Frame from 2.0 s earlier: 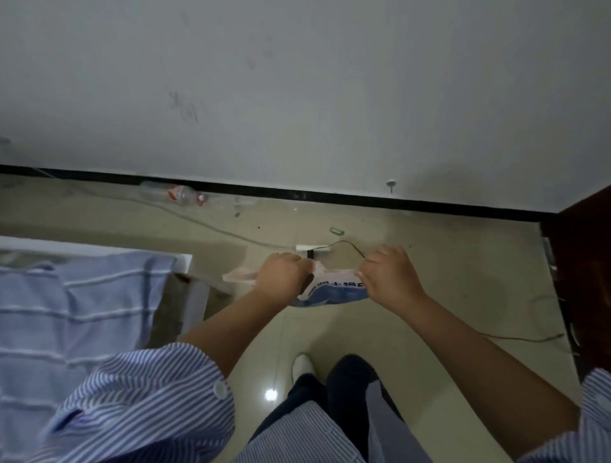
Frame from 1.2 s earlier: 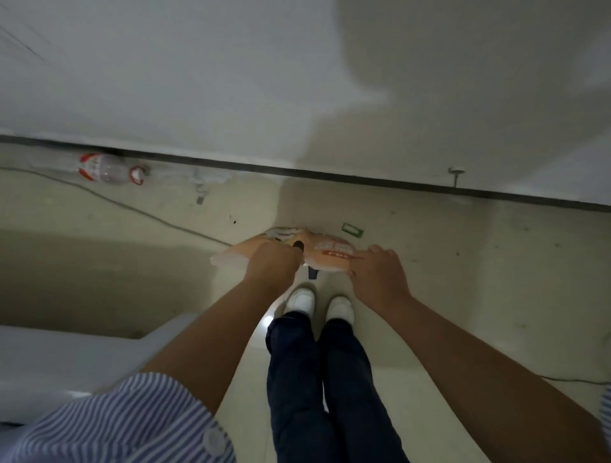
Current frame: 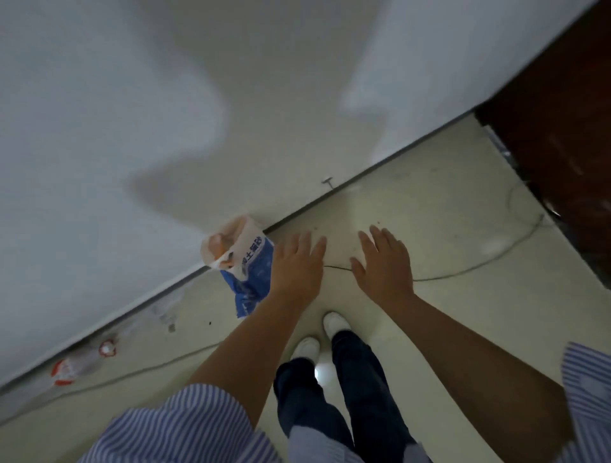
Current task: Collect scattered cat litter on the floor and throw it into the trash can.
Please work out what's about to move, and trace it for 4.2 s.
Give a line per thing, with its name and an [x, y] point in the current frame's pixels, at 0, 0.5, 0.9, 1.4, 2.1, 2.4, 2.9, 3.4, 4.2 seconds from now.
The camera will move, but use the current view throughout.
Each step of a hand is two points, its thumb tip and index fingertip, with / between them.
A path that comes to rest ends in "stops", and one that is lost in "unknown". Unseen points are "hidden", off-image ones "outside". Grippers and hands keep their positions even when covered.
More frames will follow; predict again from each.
left hand: [312, 281]/[314, 246] outside outside outside outside outside outside outside outside
right hand: [352, 264]/[361, 251] outside outside outside outside outside outside outside outside

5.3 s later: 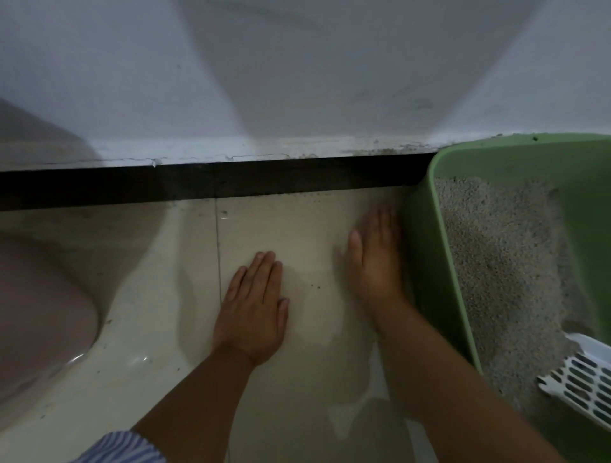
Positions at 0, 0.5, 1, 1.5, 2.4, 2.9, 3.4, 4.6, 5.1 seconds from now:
loose gray cat litter granules: hidden hidden hidden hidden hidden hidden hidden [370, 327] [373, 392]
left hand: [285, 281]/[268, 267] [284, 281]/[268, 261] [280, 279]/[265, 261] [273, 287]/[266, 259] [271, 289]/[264, 259] [273, 289]/[265, 261] [272, 289]/[264, 261] [362, 250]/[358, 207] [390, 383]/[378, 343]
right hand: [353, 230]/[377, 202] [317, 264]/[328, 250] [347, 292]/[361, 270] [341, 317]/[345, 296] [373, 312]/[395, 274] [347, 284]/[361, 248] [344, 288]/[356, 257] [373, 385]/[397, 352] outside/[441, 414]

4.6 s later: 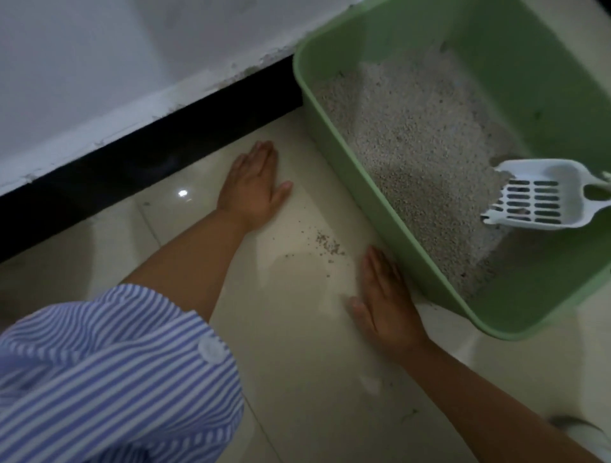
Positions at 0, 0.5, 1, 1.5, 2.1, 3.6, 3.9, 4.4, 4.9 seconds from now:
loose gray cat litter granules: [327, 244] [349, 295] [375, 355] hidden hidden [365, 376] [365, 376] [365, 376] [364, 383]
left hand: [288, 181]/[272, 145] [356, 280]/[344, 256] [369, 358]/[367, 325] [321, 270]/[304, 239] [403, 408]/[395, 365] [370, 309]/[362, 284] [383, 290]/[392, 265] [360, 342]/[360, 323] [314, 343]/[305, 322]
right hand: [346, 290]/[362, 255] [397, 332]/[407, 284] [420, 342]/[407, 296] [367, 384]/[351, 346] [431, 367]/[422, 325] [393, 326]/[406, 302] [416, 340]/[412, 313] [396, 318]/[406, 286] [364, 380]/[355, 339]

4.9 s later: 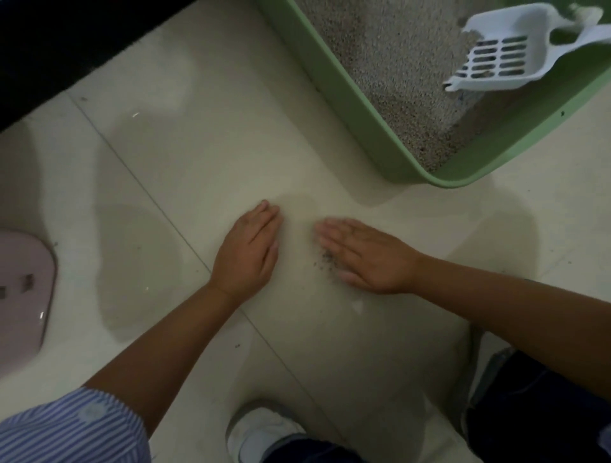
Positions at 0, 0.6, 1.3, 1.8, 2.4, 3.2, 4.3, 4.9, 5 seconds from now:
left hand: [278, 227]/[272, 215] [286, 252]/[277, 231] [317, 267]/[315, 263] [276, 270]/[266, 255] [267, 262]/[252, 249] [244, 251]/[287, 257] [191, 303]/[216, 297] [257, 251]/[300, 278] [259, 250]/[299, 277]
right hand: [327, 255]/[321, 227] [369, 289]/[353, 263] [368, 239]/[359, 229] [362, 276]/[347, 252] [337, 259]/[347, 257] [286, 258]/[287, 262] [261, 249]/[270, 251] [355, 257]/[357, 233] [348, 272]/[352, 250]

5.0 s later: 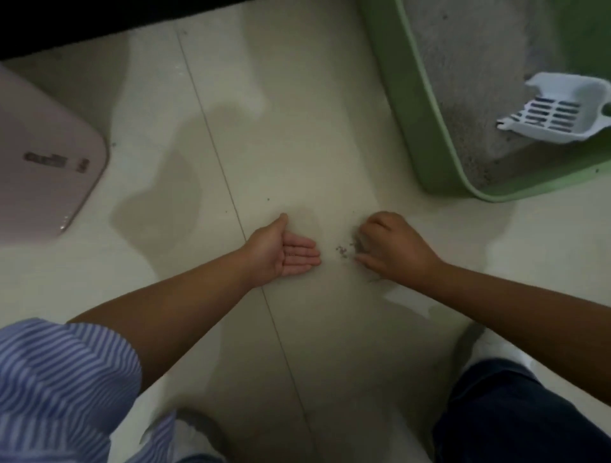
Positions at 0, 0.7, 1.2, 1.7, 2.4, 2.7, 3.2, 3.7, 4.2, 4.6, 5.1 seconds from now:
loose gray cat litter granules: [347, 250] [355, 247] [287, 251] [273, 269] [275, 276] [279, 279] [265, 288] [230, 297] [239, 295] [260, 287] [288, 274]
left hand: [286, 214]/[316, 248] [290, 218]/[317, 245] [275, 218]/[306, 242] [260, 237]/[290, 258] [265, 247]/[296, 265] [266, 249]/[299, 269] [264, 262]/[281, 282] [228, 274]/[244, 287] [240, 267]/[259, 285] [263, 263]/[278, 282] [293, 250]/[309, 267]
right hand: [359, 261]/[369, 243] [365, 253]/[380, 227] [335, 254]/[339, 256] [353, 261]/[363, 243] [382, 286]/[370, 267] [346, 237]/[346, 240] [303, 209]/[301, 204] [307, 252]/[298, 249] [306, 245]/[317, 247] [352, 260]/[352, 261] [336, 257]/[341, 260]

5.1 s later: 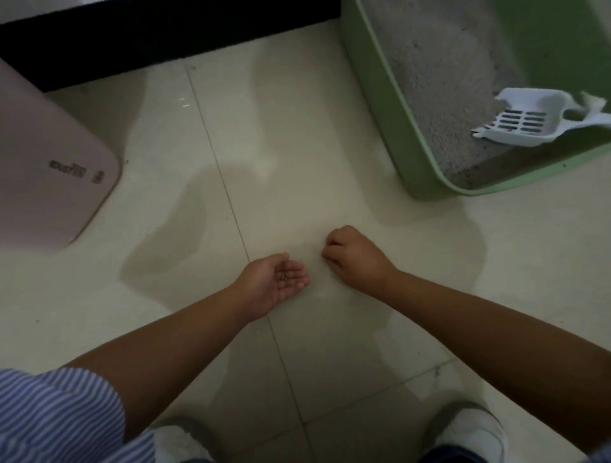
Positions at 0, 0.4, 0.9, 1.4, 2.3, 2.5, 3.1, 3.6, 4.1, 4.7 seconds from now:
loose gray cat litter granules: [284, 278] [283, 280] [283, 280] [282, 281] [277, 285] [278, 286] [282, 288] [282, 283] [283, 283] [230, 293]
left hand: [289, 254]/[304, 269] [285, 248]/[304, 270] [285, 251]/[305, 271] [272, 243]/[304, 268] [279, 259]/[299, 276] [282, 260]/[300, 278] [284, 263]/[300, 280] [282, 253]/[303, 275] [283, 257]/[303, 275] [231, 266]/[243, 281]
right hand: [331, 262]/[336, 264] [363, 272]/[370, 251] [360, 280]/[360, 276] [350, 247]/[354, 252] [354, 279]/[355, 273] [362, 273]/[367, 270] [364, 271]/[365, 270] [371, 284]/[372, 270] [337, 247]/[327, 245] [277, 265]/[281, 264]

